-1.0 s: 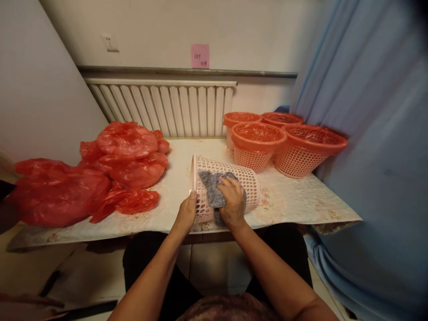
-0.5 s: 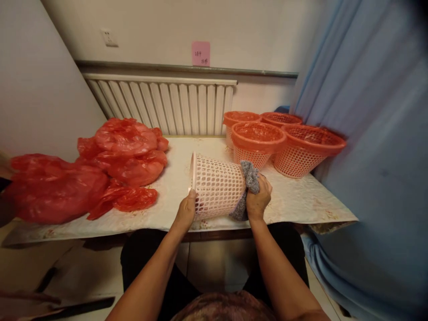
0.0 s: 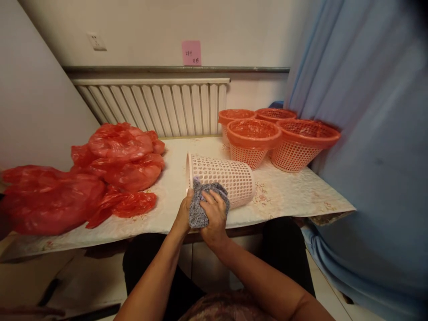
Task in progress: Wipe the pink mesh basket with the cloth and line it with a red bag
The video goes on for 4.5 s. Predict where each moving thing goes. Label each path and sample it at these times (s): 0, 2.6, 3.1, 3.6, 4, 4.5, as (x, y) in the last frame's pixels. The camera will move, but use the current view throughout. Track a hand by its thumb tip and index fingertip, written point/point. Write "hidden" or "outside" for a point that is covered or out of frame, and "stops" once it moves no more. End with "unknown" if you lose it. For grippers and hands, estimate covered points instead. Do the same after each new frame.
pink mesh basket: (220, 182) hidden (216, 187) (220, 182) (220, 182) (209, 182)
gray speckled cloth: (204, 203) (209, 196) (246, 186) (206, 198) (207, 200) (233, 183)
right hand: (203, 213)/(197, 203) (211, 204)/(206, 195) (253, 185)/(251, 177) (205, 205)/(196, 196) (204, 208)/(198, 200) (236, 185)/(233, 177)

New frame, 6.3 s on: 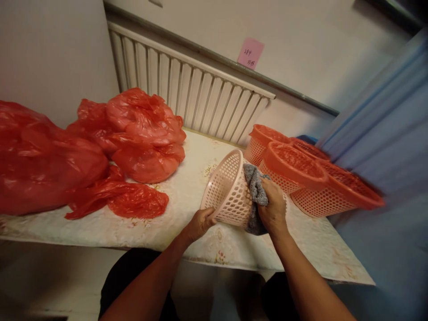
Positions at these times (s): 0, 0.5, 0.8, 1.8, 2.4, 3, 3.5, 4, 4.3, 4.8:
pink mesh basket: (234, 192) (239, 192) (238, 191) (243, 187) (244, 188) (245, 185) (240, 189) (242, 186) (241, 187) (242, 183)
gray speckled cloth: (256, 194) (281, 206) (252, 183) (231, 203) (240, 197) (234, 209) (273, 206) (280, 207) (246, 193) (249, 193)
left hand: (216, 219)/(217, 221) (217, 217)/(219, 220) (217, 214)/(220, 217) (217, 211)/(220, 216) (216, 215)/(220, 218) (218, 210)/(218, 217) (214, 210)/(213, 216) (215, 209)/(218, 211) (216, 211)/(217, 214) (216, 210)/(215, 215)
right hand: (259, 192)/(253, 181) (287, 200)/(282, 196) (254, 178)/(249, 170) (234, 203)/(232, 192) (238, 201)/(237, 191) (229, 214)/(229, 206) (278, 202)/(277, 196) (287, 201)/(284, 196) (244, 195)/(245, 188) (250, 196)/(248, 189)

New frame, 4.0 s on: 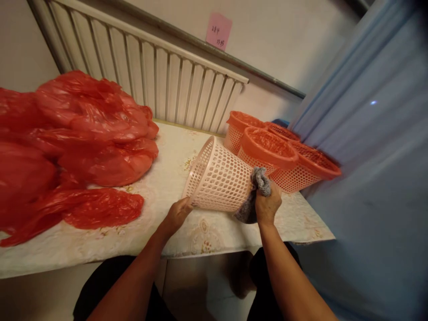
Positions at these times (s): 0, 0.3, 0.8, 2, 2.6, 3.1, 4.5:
gray speckled cloth: (257, 191) (221, 183) (226, 182) (219, 183) (253, 188) (209, 185) (212, 189)
left hand: (193, 204)/(198, 205) (194, 205)/(198, 208) (196, 205)/(195, 209) (201, 215)/(201, 214) (203, 215)/(202, 215) (202, 214)/(200, 215) (201, 209)/(201, 208)
right hand: (263, 184)/(260, 180) (220, 186)/(219, 178) (227, 185)/(225, 178) (216, 188)/(214, 179) (258, 185)/(256, 179) (208, 191)/(206, 180) (212, 195)/(208, 187)

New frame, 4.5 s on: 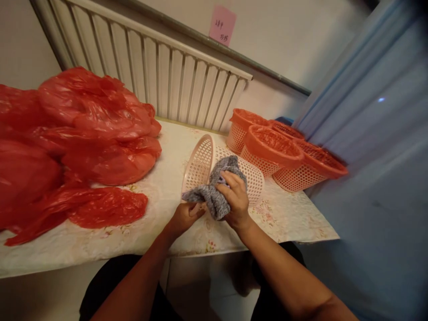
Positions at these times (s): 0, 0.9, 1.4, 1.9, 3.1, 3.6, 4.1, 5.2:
pink mesh basket: (221, 174) (218, 177) (222, 177) (221, 175) (222, 176) hidden hidden (256, 197)
gray speckled cloth: (218, 188) (228, 175) (198, 224) (215, 189) (210, 210) (221, 221) (259, 224) (260, 225)
right hand: (218, 195)/(215, 186) (228, 175)/(226, 163) (199, 236)/(190, 232) (215, 187)/(213, 179) (206, 219)/(203, 211) (217, 233)/(214, 223) (259, 235)/(254, 226) (257, 235)/(252, 223)

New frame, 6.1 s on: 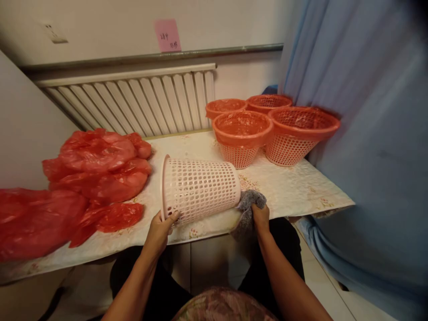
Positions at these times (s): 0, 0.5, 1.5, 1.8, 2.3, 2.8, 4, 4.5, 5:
gray speckled cloth: (248, 210) (249, 210) (246, 206) (242, 202) (243, 209) (242, 209) stops
left hand: (179, 212)/(176, 208) (177, 213)/(174, 209) (173, 208)/(175, 211) (175, 209)/(177, 213) (176, 211)/(178, 214) (176, 211)/(179, 215) (177, 214)/(180, 218) (177, 217)/(180, 223) (177, 218)/(182, 221)
right hand: (253, 203)/(252, 199) (254, 203)/(254, 200) (250, 194)/(251, 188) (236, 196)/(250, 180) (242, 191)/(244, 185) (239, 193)/(243, 185) (240, 195)/(243, 185) unknown

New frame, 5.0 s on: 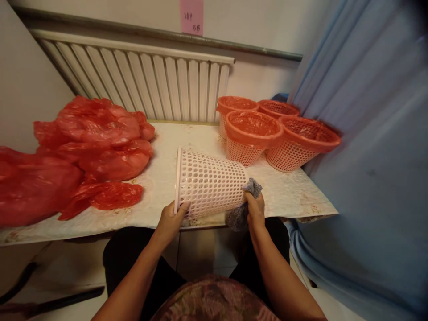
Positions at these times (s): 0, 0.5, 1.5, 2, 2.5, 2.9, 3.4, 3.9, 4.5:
pink mesh basket: (210, 184) (210, 183) (210, 184) (208, 183) (211, 179) (205, 177) (203, 177) (204, 178) (206, 179)
gray speckled cloth: (244, 205) (244, 204) (244, 205) (238, 179) (193, 185) (213, 173) (234, 175) (183, 189) (228, 177)
right hand: (246, 192)/(249, 184) (245, 191)/(249, 184) (245, 192)/(248, 184) (238, 181)/(238, 169) (182, 198)/(176, 178) (208, 167)/(207, 155) (235, 169)/(238, 158) (177, 206)/(172, 184) (229, 172)/(232, 159)

